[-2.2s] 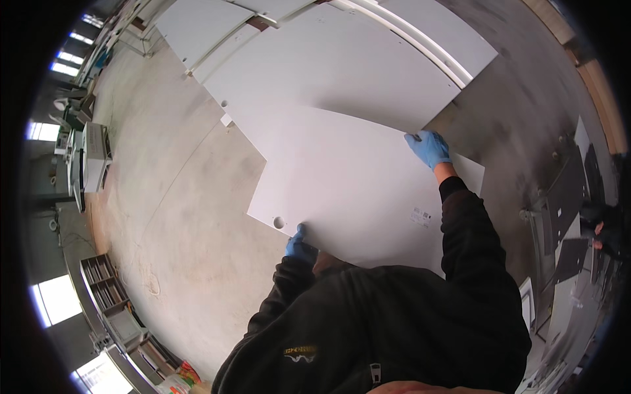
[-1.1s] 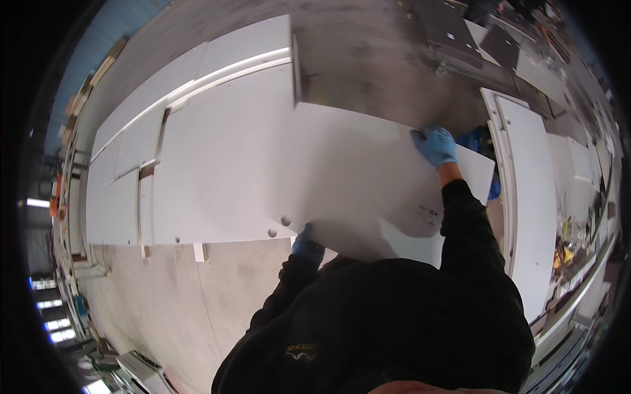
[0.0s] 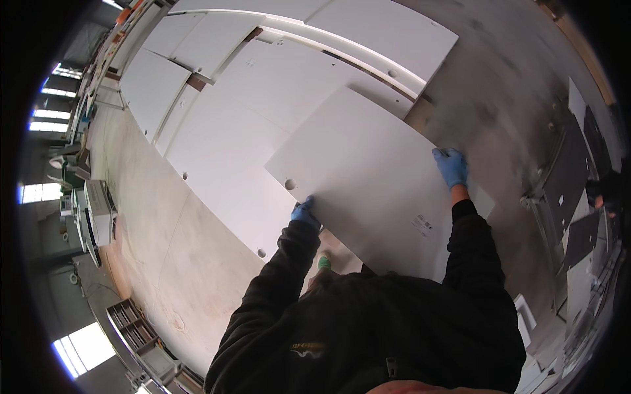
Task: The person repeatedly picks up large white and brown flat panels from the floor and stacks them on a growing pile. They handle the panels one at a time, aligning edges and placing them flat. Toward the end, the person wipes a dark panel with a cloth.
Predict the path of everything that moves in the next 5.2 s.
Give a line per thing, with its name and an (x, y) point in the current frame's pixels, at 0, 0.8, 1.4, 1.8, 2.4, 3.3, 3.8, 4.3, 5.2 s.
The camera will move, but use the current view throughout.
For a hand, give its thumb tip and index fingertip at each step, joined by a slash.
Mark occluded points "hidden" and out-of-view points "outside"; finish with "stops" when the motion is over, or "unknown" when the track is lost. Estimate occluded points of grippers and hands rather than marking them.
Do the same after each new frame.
short white panel with hinge holes: (370, 182) (347, 115) (339, 107) (334, 99) (336, 96) (331, 98) (329, 99) (322, 91) (388, 35)
left hand: (311, 198)/(310, 197) (297, 144)/(293, 154) (295, 143)/(294, 155) (290, 140)/(291, 152) (273, 143)/(280, 149) (282, 154)/(279, 157) (286, 145)/(292, 150) (290, 139)/(290, 141) (340, 80)/(342, 83)
right hand: (434, 151)/(441, 156) (403, 106)/(412, 108) (439, 156)/(441, 159) (433, 143)/(437, 148) (420, 136)/(425, 140) (420, 135)/(421, 141) (431, 132)/(425, 139) (447, 136)/(434, 143) (471, 85)/(462, 94)

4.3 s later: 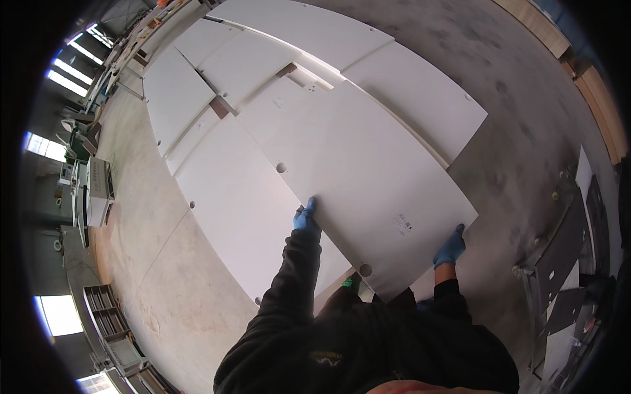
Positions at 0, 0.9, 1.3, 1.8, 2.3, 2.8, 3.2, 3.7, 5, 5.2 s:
short white panel with hinge holes: (363, 179) (415, 139) (423, 118) (420, 109) (423, 108) (429, 102) stops
left hand: (312, 199)/(311, 200) (373, 147)/(374, 150) (387, 125)/(385, 130) (384, 117)/(385, 126) (384, 186)/(385, 186) (310, 330)/(310, 324) outside/(356, 391) outside outside outside
right hand: (462, 222)/(448, 225) (494, 168)/(482, 175) (496, 149)/(487, 155) (487, 141)/(481, 147) (489, 138)/(497, 144) (323, 268)/(314, 258) (297, 346)/(293, 342) outside outside outside

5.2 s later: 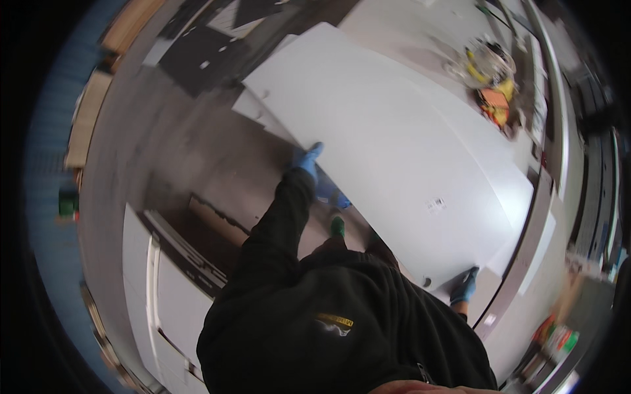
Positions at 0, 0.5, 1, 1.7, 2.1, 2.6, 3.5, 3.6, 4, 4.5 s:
long wide white panel with hinge holes: (389, 158) (369, 165) (248, 254) (220, 344) (227, 346) (201, 305) (168, 318) (168, 318) (168, 316) (163, 316)
left hand: (320, 144)/(320, 145) (309, 191)/(309, 183) (220, 307)/(225, 294) (240, 364)/(241, 357) (249, 364)/(249, 357) (224, 332)/(227, 329) (202, 323)/(210, 326) (201, 321)/(209, 324) (203, 319)/(209, 323) (197, 319)/(203, 323)
right hand: (476, 271)/(468, 268) (477, 241)/(473, 242) (439, 210)/(441, 209) (290, 207)/(302, 200) (286, 213)/(295, 211) (282, 192)/(270, 187) (200, 244)/(209, 246) (199, 243)/(208, 247) (197, 240)/(206, 241) (189, 239)/(200, 240)

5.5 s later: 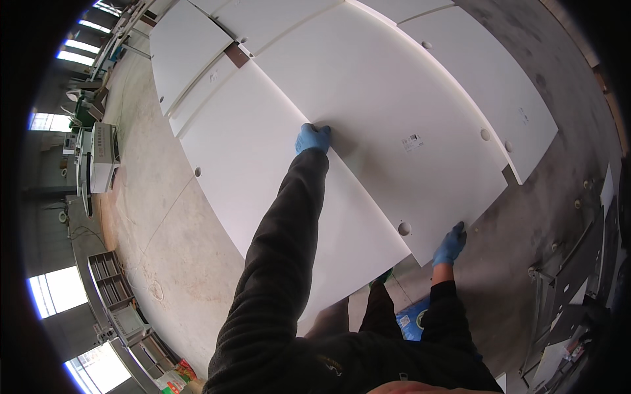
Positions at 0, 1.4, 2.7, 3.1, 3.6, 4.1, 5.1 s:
long wide white panel with hinge holes: (370, 106) (374, 108) (382, 111) (379, 109) stops
left hand: (328, 128)/(316, 133) (309, 114)/(300, 121) (405, 251)/(390, 216) (408, 247)/(389, 213) (382, 285)/(386, 258) (342, 333)/(356, 322) (390, 388)/(392, 382)
right hand: (462, 222)/(456, 224) (447, 210)/(454, 215) (435, 219)/(440, 218) (431, 213)/(425, 219) (360, 337)/(359, 337) (339, 375)/(339, 371) outside

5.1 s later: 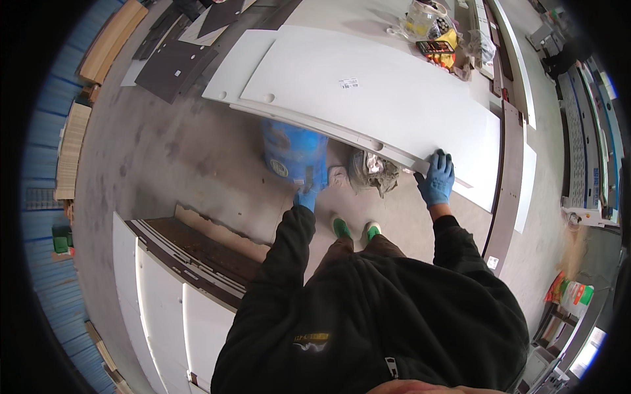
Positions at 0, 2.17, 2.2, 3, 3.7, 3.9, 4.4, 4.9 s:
narrower white panel with hinge holes: (375, 98) (389, 112) (385, 113) (242, 306) (231, 342) (232, 347) (229, 355) (230, 354)
left hand: (311, 181)/(311, 179) (333, 118)/(336, 122) (330, 120)/(334, 123) (251, 339)/(253, 334) (252, 360)/(254, 354) (250, 364)/(254, 359) (249, 373)/(255, 370) (251, 370)/(256, 366)
right hand: (418, 173)/(435, 154) (478, 195)/(479, 199) (478, 194)/(479, 198) (311, 225)/(307, 223) (229, 278)/(240, 278) (229, 290)/(241, 287) (237, 302)/(249, 292) (234, 305)/(244, 293)

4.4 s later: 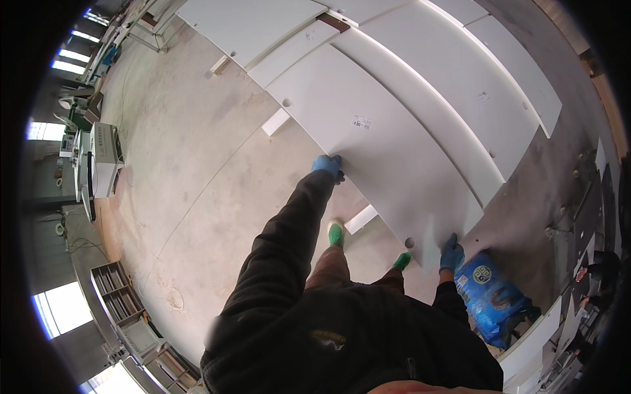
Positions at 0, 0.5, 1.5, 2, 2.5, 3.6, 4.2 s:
narrower white panel with hinge holes: (383, 146) (383, 148) (380, 153) (384, 150) (383, 151) (358, 121) (355, 117)
left hand: (339, 156)/(340, 169) (338, 154)/(338, 165) (338, 153)/(338, 153) (330, 137)/(322, 147) (326, 136)/(327, 142) (280, 92)/(276, 103) (278, 90)/(279, 98)
right hand: (454, 234)/(450, 248) (455, 231)/(455, 246) (438, 241)/(441, 244) (425, 250)/(442, 246) (421, 264)/(446, 245) (399, 235)/(433, 211) (358, 175)/(386, 152)

